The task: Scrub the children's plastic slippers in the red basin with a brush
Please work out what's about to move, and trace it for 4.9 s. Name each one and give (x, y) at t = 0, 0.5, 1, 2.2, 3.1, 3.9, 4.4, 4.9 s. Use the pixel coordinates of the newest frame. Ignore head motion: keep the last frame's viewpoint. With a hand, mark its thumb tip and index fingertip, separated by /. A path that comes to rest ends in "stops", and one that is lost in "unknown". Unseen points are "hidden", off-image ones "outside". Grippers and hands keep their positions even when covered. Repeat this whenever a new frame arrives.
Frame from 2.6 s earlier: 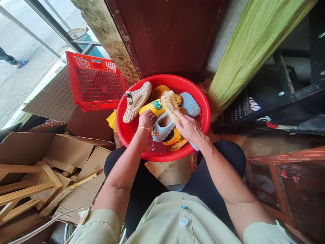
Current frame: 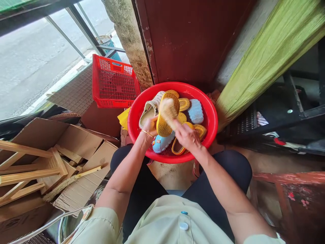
scrub brush with blue handle: (174, 119) (187, 117) (212, 118) hidden (167, 124) (186, 111) (182, 126) (173, 130)
yellow slipper with green dinosaur: hidden hidden (166, 119) (153, 125) stops
light blue child's slipper: (196, 111) (196, 111) (196, 111) (183, 103) (168, 108) (169, 114) (174, 112) (166, 107)
right hand: (178, 131)/(174, 120) (187, 127)/(185, 117) (210, 113)/(210, 107) unknown

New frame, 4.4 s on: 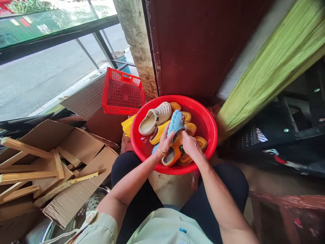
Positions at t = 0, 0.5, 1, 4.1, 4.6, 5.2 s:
scrub brush with blue handle: (183, 137) (174, 140) (194, 145) (207, 131) (213, 130) (203, 131)
light blue child's slipper: (176, 124) (169, 119) (183, 119) (161, 128) (179, 133) (179, 133)
yellow clog with teal insole: (189, 129) (189, 129) (189, 129) (189, 129) (191, 130) (188, 112)
left hand: (174, 132)/(172, 122) (169, 127)/(166, 119) (178, 138)/(175, 123) (177, 133)/(178, 124) (195, 136)/(190, 132) (181, 114)/(179, 106)
right hand: (184, 140)/(180, 134) (177, 145)/(171, 140) (191, 135)/(187, 130) (204, 127)/(204, 124) (213, 125)/(210, 121) (202, 128)/(200, 122)

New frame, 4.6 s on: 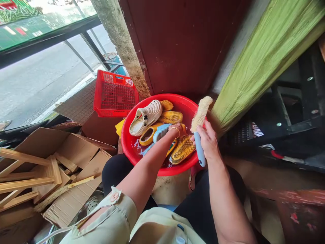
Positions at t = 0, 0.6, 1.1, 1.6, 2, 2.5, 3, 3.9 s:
scrub brush with blue handle: (199, 129) (190, 131) (172, 137) (173, 132) (178, 123) (175, 124) (163, 138) (171, 143)
yellow clog with teal insole: (180, 129) (167, 111) (158, 133) (153, 131) (161, 143) (156, 133) (153, 128) (143, 126)
left hand: (187, 135)/(183, 131) (165, 114)/(165, 106) (151, 125)/(158, 124) (148, 123)/(161, 123) (162, 133)/(165, 124) (146, 124)/(162, 127) (149, 123)/(156, 122) (152, 132)/(151, 121)
right hand: (198, 125)/(197, 119) (187, 128)/(188, 121) (166, 137)/(170, 129) (168, 134)/(173, 125) (178, 133)/(177, 124) (179, 135)/(177, 127) (167, 146)/(164, 138) (178, 151)/(171, 142)

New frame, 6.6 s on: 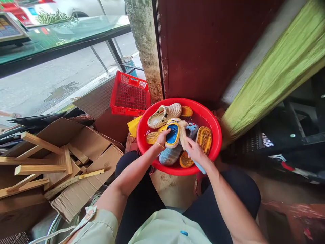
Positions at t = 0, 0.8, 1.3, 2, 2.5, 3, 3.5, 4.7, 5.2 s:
scrub brush with blue handle: (188, 145) (188, 156) (201, 149) (181, 139) (188, 139) (190, 137) (197, 132) (205, 130) (176, 131)
yellow clog with teal insole: (166, 126) (166, 126) (166, 126) (166, 126) (166, 126) (166, 126) (166, 126) (184, 104) (169, 135)
yellow slipper with blue insole: hidden (178, 132) (176, 135) (174, 135) (175, 136) (173, 137) (175, 135) (175, 135) hidden
right hand: (185, 145)/(182, 139) (182, 145)/(178, 145) (198, 147)/(196, 139) (185, 147)/(181, 139) (191, 148)/(187, 140) (191, 145)/(188, 137) (199, 143)/(197, 134) (207, 137)/(206, 128) (183, 143)/(180, 134)

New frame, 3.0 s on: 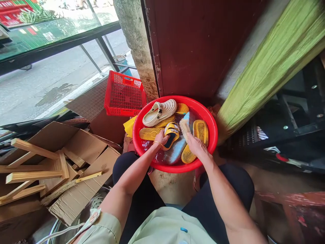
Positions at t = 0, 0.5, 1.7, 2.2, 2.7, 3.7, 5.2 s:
scrub brush with blue handle: (187, 134) (193, 129) (201, 126) (173, 129) (183, 128) (178, 142) (179, 133)
yellow clog with teal insole: (165, 122) (165, 122) (178, 101) (165, 133) (171, 134) (170, 126) (168, 138)
left hand: (169, 136)/(167, 132) (173, 132)/(176, 126) (175, 100)/(177, 100) (163, 122)/(167, 123) (174, 144)/(175, 129) (174, 132)/(168, 126) (167, 134)/(169, 130)
right hand: (188, 142)/(185, 135) (196, 139)/(194, 131) (203, 133)/(202, 125) (180, 140)/(176, 131) (186, 137)/(184, 129) (179, 145)/(176, 140) (181, 141)/(179, 133)

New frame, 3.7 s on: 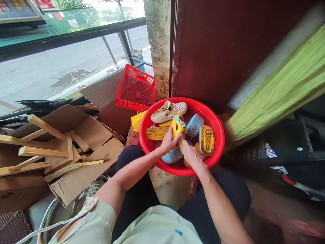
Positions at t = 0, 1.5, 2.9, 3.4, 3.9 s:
scrub brush with blue handle: (183, 144) (185, 136) (188, 131) (197, 141) (192, 150)
yellow clog with teal insole: (178, 127) (173, 139) (169, 127) (172, 124) (172, 124)
yellow slipper with blue insole: hidden hidden hidden (181, 129) (179, 143)
left hand: (181, 134)/(176, 127) (173, 135)/(175, 131) (176, 133)/(175, 124) (174, 129)/(171, 123) (173, 142)/(176, 141)
right hand: (184, 148)/(181, 142) (187, 145)/(185, 136) (194, 144)/(196, 131) (197, 149)/(201, 139) (193, 159)/(195, 147)

